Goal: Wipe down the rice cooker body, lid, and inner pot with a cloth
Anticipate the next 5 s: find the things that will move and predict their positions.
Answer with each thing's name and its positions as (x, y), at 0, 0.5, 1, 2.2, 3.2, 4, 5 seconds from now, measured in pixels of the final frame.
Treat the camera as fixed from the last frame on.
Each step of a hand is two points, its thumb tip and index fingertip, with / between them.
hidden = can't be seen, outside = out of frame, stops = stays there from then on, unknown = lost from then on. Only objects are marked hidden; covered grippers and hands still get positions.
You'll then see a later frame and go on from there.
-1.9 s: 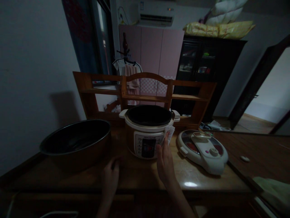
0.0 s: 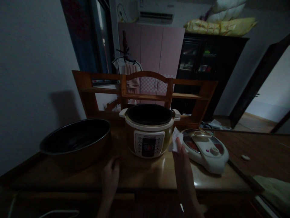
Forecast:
white wiping cloth: (177, 139) (164, 138) (160, 150) (156, 141) (163, 136) (153, 149) (150, 143)
right hand: (181, 151)/(179, 138) (156, 149)/(165, 137) (154, 162)/(161, 149) (144, 159)/(153, 143) (153, 156)/(165, 138) (144, 163)/(151, 148) (140, 171)/(145, 151)

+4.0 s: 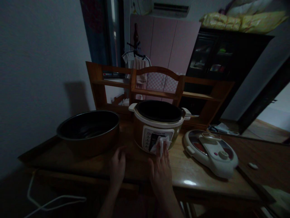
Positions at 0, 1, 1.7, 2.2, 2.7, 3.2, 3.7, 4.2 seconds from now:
white wiping cloth: (161, 145) (161, 139) (155, 143) (150, 157) (146, 131) (145, 143) (150, 155) (160, 134)
right hand: (151, 158)/(160, 144) (149, 165)/(156, 146) (144, 159)/(152, 144) (139, 177)/(150, 156) (142, 149)/(143, 135) (148, 162)/(146, 148) (154, 172)/(151, 162) (161, 153)/(159, 138)

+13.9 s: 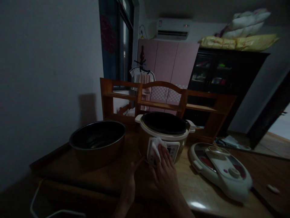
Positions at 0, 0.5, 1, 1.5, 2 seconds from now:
white wiping cloth: (158, 147) (154, 169) (164, 146) (160, 160) (160, 169)
left hand: (134, 164)/(143, 158) (142, 167)/(145, 164) stops
right hand: (152, 170)/(155, 153) (160, 187)/(155, 173) (163, 163)/(162, 149) (162, 179)/(159, 169) (166, 188)/(162, 169)

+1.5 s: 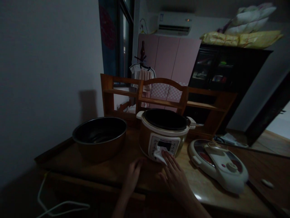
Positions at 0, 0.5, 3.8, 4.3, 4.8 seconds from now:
white wiping cloth: (160, 154) (161, 162) hidden (202, 162) (200, 134)
right hand: (162, 172)/(159, 163) (167, 180)/(163, 162) unknown

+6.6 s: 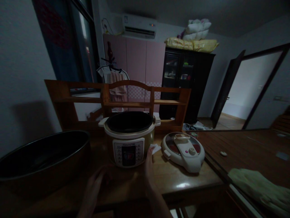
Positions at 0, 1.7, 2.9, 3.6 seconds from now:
white wiping cloth: (155, 149) (144, 168) (183, 163) (153, 142)
left hand: (108, 167)/(111, 167) (135, 137)/(136, 130) (141, 145)/(135, 133) (118, 140)/(124, 133)
right hand: (151, 150)/(151, 143) (153, 171)/(144, 162) (188, 171)/(184, 162) (147, 158)/(151, 144)

